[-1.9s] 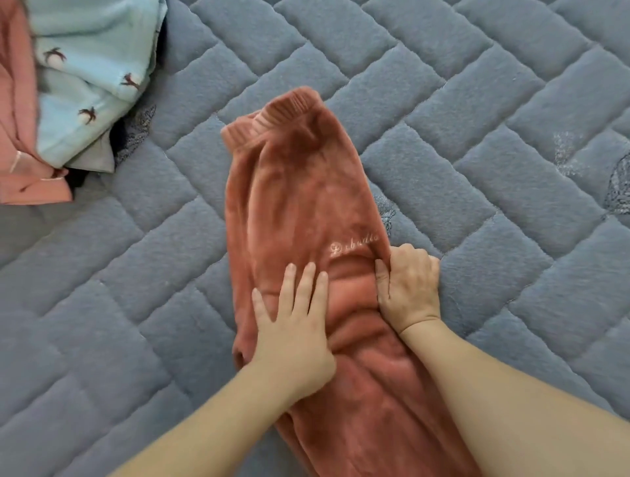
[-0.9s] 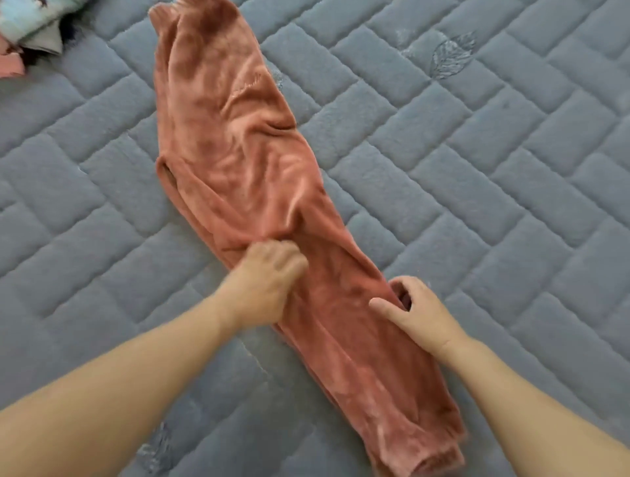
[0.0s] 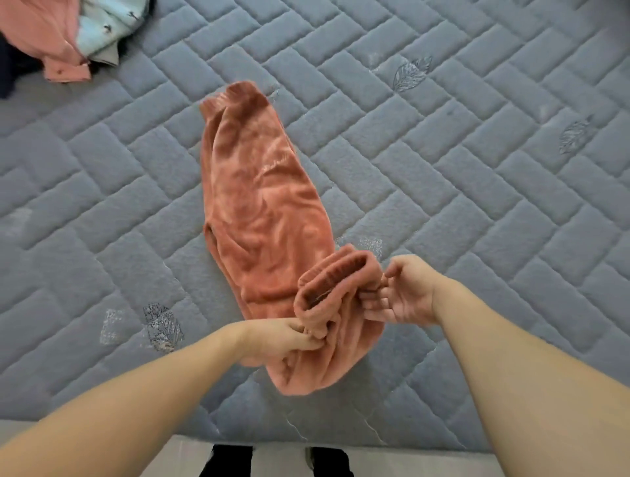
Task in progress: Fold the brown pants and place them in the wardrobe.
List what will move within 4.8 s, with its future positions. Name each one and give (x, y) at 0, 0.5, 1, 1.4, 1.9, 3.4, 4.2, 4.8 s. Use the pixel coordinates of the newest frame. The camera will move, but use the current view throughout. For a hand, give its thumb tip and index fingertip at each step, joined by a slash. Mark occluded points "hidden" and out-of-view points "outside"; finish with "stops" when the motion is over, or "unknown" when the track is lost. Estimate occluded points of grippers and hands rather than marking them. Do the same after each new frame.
brown fleece pants: (281, 251) (257, 208) (257, 206) (252, 199) (259, 207) (255, 232) (251, 227) (580, 215)
left hand: (324, 340)/(332, 335) (221, 164)/(222, 159) (230, 129)/(213, 125) (233, 145)/(216, 134) (234, 130)/(216, 124) (214, 201)/(211, 201) (235, 202)/(233, 205) (599, 3)/(540, 46)
right hand: (380, 282)/(358, 286) (268, 134)/(262, 127) (255, 134)/(274, 115) (259, 138)/(276, 125) (257, 132)/(274, 117) (263, 179)/(276, 188) (251, 176)/(263, 197) unknown

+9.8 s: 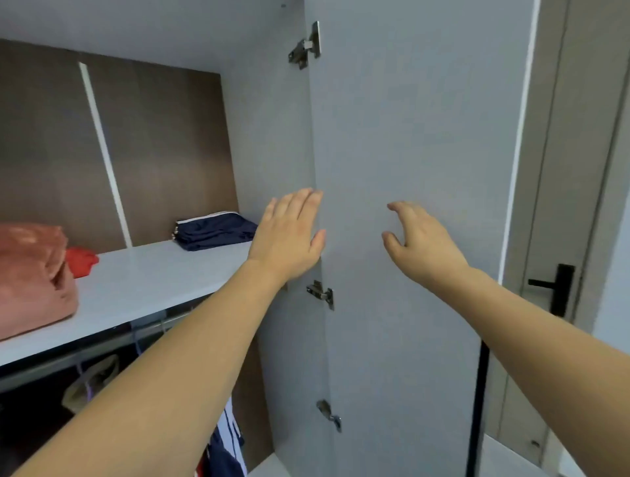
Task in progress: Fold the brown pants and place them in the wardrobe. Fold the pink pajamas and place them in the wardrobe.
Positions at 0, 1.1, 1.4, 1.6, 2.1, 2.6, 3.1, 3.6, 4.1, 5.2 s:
left hand: (320, 228)/(316, 191) outside unknown
right hand: (388, 230)/(392, 203) outside unknown

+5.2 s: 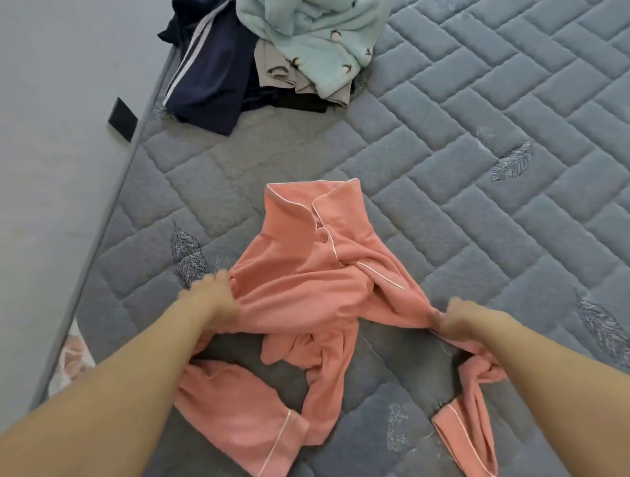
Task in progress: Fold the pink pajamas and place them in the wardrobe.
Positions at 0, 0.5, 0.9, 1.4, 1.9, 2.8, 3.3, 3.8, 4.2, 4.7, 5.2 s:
pink pajama shirt: (315, 290) (330, 285) (395, 193) (369, 230) (369, 230) (370, 229) (343, 207) (367, 229) (365, 225) (400, 225) (418, 226)
left hand: (238, 300)/(221, 281) (299, 219)/(299, 225) (377, 59)/(359, 49) (361, 205)/(353, 176) (349, 219)/(350, 181) (272, 361)/(269, 358) (101, 197)/(78, 200) (333, 270)/(308, 267) (415, 284)/(406, 241) (510, 233)/(497, 224) (573, 271)/(542, 244)
right hand: (432, 320)/(455, 317) (373, 244)/(362, 229) (487, 103)/(504, 87) (385, 201)/(396, 177) (388, 199)/(398, 178) (299, 252)/(310, 241) (238, 146)/(238, 126) (442, 280)/(488, 270) (479, 295)/(486, 290) (613, 270)/(614, 254) outside

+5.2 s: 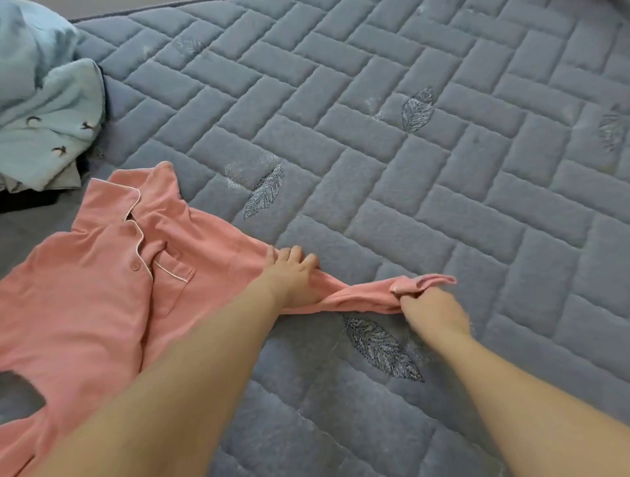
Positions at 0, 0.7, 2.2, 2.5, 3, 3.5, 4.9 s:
pink pajama shirt: (118, 320) (121, 319) (123, 319) (124, 319) (117, 318) (121, 366) (187, 364)
left hand: (329, 293)/(312, 268) (344, 374)/(381, 346) outside/(27, 446) outside outside outside outside/(120, 448)
right hand: (406, 296)/(414, 299) (396, 260)/(404, 288) (155, 399)/(158, 387) (140, 366)/(140, 361) (58, 398)/(103, 392) outside outside/(261, 433)

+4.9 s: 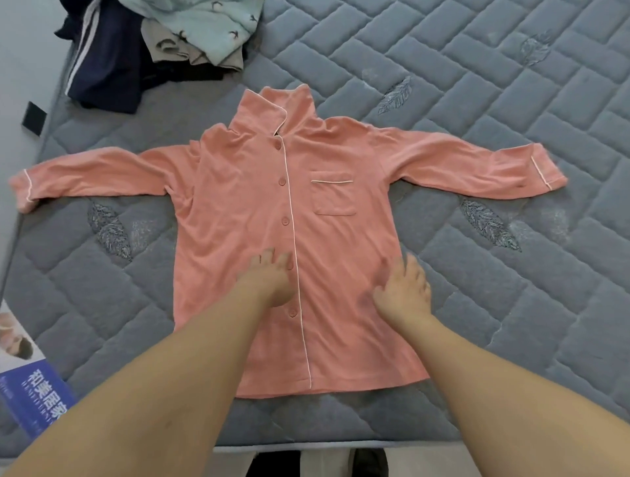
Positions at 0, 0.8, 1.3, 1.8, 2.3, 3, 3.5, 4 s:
pink pajama shirt: (290, 241) (290, 241) (300, 243) (298, 235) (303, 237) (297, 222) (314, 247) (305, 259)
left hand: (284, 279)/(289, 252) (268, 121)/(252, 106) (263, 119)/(252, 103) (239, 117)/(246, 109) (141, 171)/(137, 159) (58, 184)/(71, 195) (283, 157)/(284, 146) (258, 166)/(240, 148)
right hand: (384, 289)/(398, 257) (299, 113)/(316, 97) (302, 116)/(310, 110) (315, 111)/(309, 98) (224, 149)/(215, 138) (130, 166)/(126, 142) (328, 96)/(311, 123) (341, 136)/(330, 131)

